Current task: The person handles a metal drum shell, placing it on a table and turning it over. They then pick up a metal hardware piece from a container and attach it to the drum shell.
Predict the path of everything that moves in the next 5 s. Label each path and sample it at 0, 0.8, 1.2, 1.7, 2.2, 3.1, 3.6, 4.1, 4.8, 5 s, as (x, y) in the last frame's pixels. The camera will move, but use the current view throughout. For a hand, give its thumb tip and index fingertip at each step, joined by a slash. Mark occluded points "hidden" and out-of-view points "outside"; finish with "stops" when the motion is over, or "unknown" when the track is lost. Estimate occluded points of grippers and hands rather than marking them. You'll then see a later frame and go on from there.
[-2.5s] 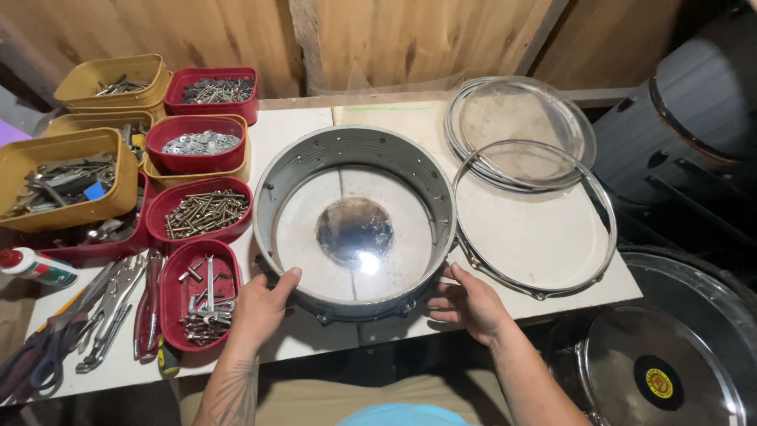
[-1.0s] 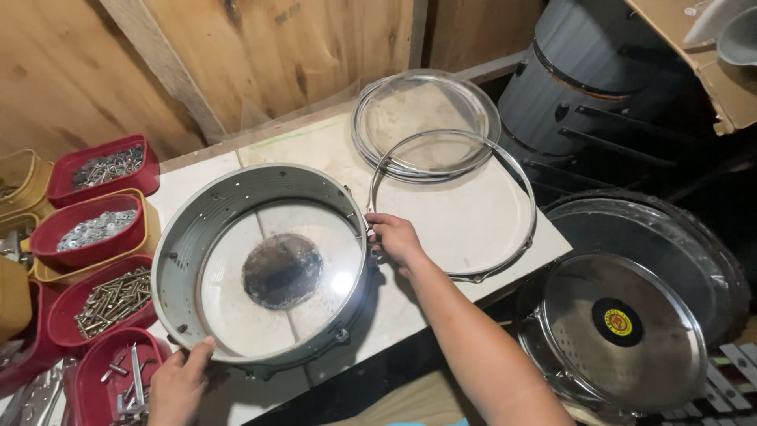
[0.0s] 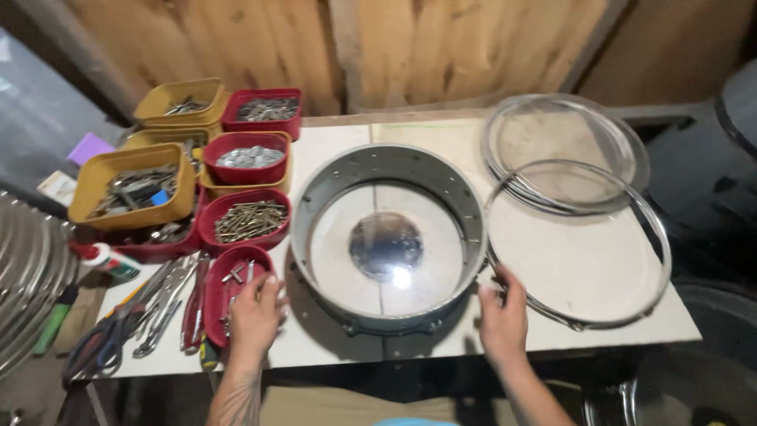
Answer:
gray metal drum shell: (389, 239) (389, 224) stops
left hand: (276, 282)/(275, 277) (342, 310)/(354, 286) (392, 348)/(391, 292) (364, 312)/(371, 289) (337, 282)/(339, 265) (305, 263)/(301, 242) (314, 232)/(296, 216) stops
right hand: (483, 289)/(498, 270) (460, 253)/(493, 231) (458, 218)/(491, 198) (457, 226)/(500, 202) (441, 270)/(488, 229) (472, 244)/(482, 199) (458, 222)/(484, 186) stops

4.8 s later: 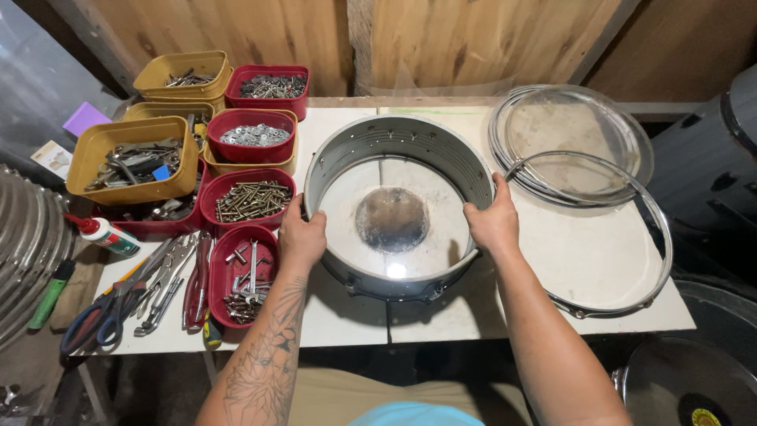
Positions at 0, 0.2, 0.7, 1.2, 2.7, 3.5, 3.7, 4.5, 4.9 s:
yellow tub of wrenches with a blue piece: (132, 160) (132, 160) (132, 160) (132, 160) (132, 160) (132, 160) (130, 155) (222, 72) (254, 64)
left hand: (321, 214)/(304, 196) (321, 214)/(304, 195) (320, 213)/(303, 195) (325, 209)/(297, 187) (354, 192)/(342, 182) (174, 183)/(178, 184) (171, 181)/(176, 181) (255, 120)/(256, 121) (283, 111)/(282, 113)
right hand: (466, 205)/(494, 175) (466, 206)/(495, 176) (465, 202)/(493, 172) (455, 185)/(484, 154) (448, 195)/(464, 175) (446, 194)/(466, 174) (448, 193)/(467, 173) (447, 198)/(463, 178) (446, 196)/(462, 179)

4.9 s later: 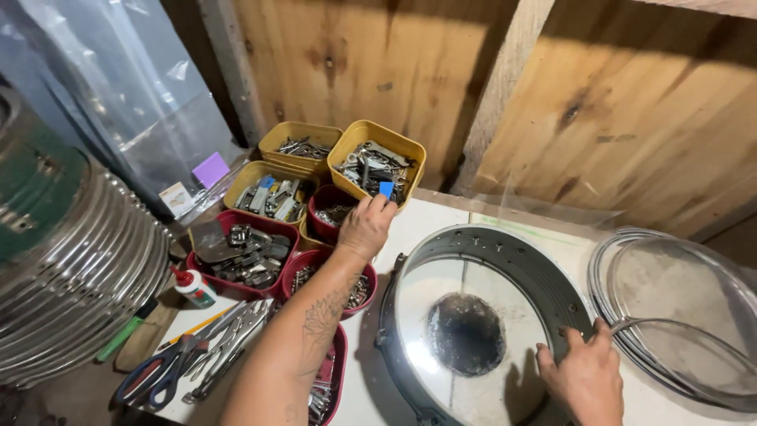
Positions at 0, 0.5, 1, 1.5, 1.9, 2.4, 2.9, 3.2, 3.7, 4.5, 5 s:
yellow tub of wrenches with a blue piece: (376, 164) (381, 173) (307, 210) (172, 365) outside outside outside (315, 420) (313, 391) (316, 398) (316, 398)
red oval tub of drum keys: (325, 379) (325, 379) (325, 379) (325, 379) (293, 370) (340, 285) (321, 283) (326, 281) stops
left hand: (390, 212)/(387, 213) (383, 216)/(391, 214) (295, 270)/(312, 261) outside outside outside outside outside outside (223, 272)/(230, 277) (228, 226)/(232, 232)
right hand: (541, 350)/(562, 332) (543, 349)/(563, 331) (544, 346)/(567, 320) outside outside (331, 341)/(332, 336) (282, 315)/(283, 312) (315, 317)/(326, 306) (294, 310)/(308, 307) (465, 362)/(470, 346) (479, 372)/(475, 359)

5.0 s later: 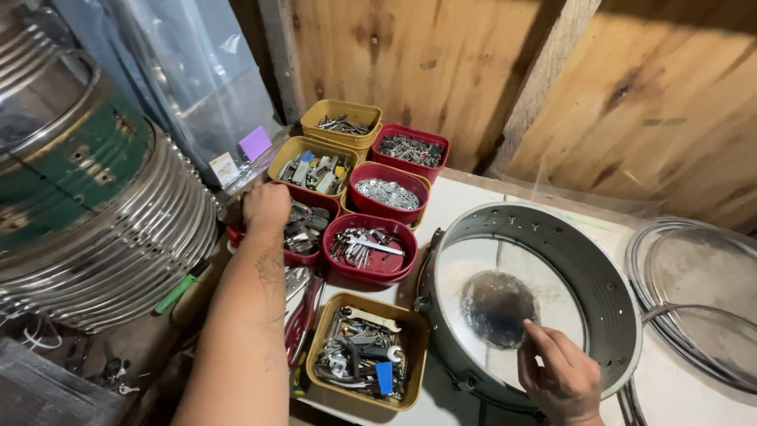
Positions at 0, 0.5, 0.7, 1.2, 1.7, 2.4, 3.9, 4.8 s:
metal snare strainer: hidden (287, 176) (345, 215) (469, 341) (492, 370) (492, 370) (466, 382) (452, 372)
left hand: (275, 195)/(277, 201) (289, 179)/(287, 173) (327, 217)/(329, 203) (452, 330)/(450, 328) (484, 381)/(469, 349) (493, 398)/(475, 348) (464, 359)/(467, 349) (438, 342)/(467, 349)
right hand: (529, 335)/(526, 322) (522, 334)/(520, 319) (522, 336)/(520, 320) (512, 366)/(503, 348) (519, 389)/(507, 380) (524, 382)/(518, 365) (471, 424)/(486, 347) (493, 420)/(495, 388)

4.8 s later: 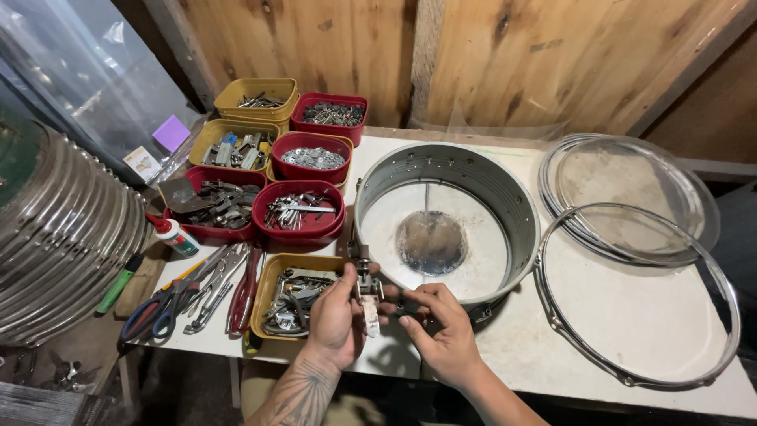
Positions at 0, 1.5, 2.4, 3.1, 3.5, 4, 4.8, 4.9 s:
metal snare strainer: (368, 290) (416, 291) (414, 302) stops
left hand: (350, 267)/(380, 269) (381, 315)/(387, 306) (393, 322)/(388, 308) (380, 316)/(381, 309) (377, 315)/(377, 304) (388, 323)/(376, 297) (384, 324)/(376, 301) (385, 322)/(379, 303)
right hand: (403, 318)/(403, 293) (432, 274)/(426, 282) (431, 276)/(415, 270) (432, 282)/(421, 272) (428, 287)/(416, 277) (436, 285)/(421, 274) stops

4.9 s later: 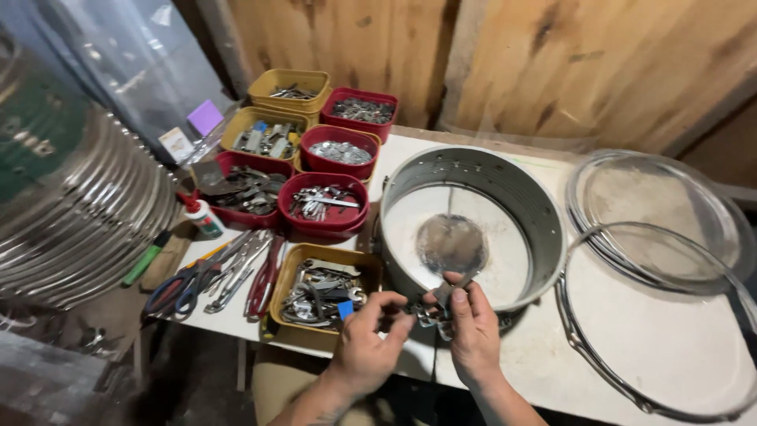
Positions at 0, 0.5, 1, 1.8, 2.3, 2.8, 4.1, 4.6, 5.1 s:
metal snare strainer: (436, 304) (428, 303) (398, 295) (416, 293) (390, 299) (220, 164) hidden hidden hidden
left hand: (408, 320)/(404, 301) (404, 323)/(404, 308) (363, 298)/(365, 294) (393, 303)/(393, 302) (378, 283)/(380, 270) (227, 158)/(224, 159) (251, 159)/(243, 160) (265, 168)/(263, 159) (235, 151)/(232, 143)
right hand: (459, 291)/(447, 279) (441, 294)/(433, 266) (405, 320)/(434, 249) (419, 311)/(428, 266) (403, 326)/(404, 278) (467, 277)/(473, 256) stops

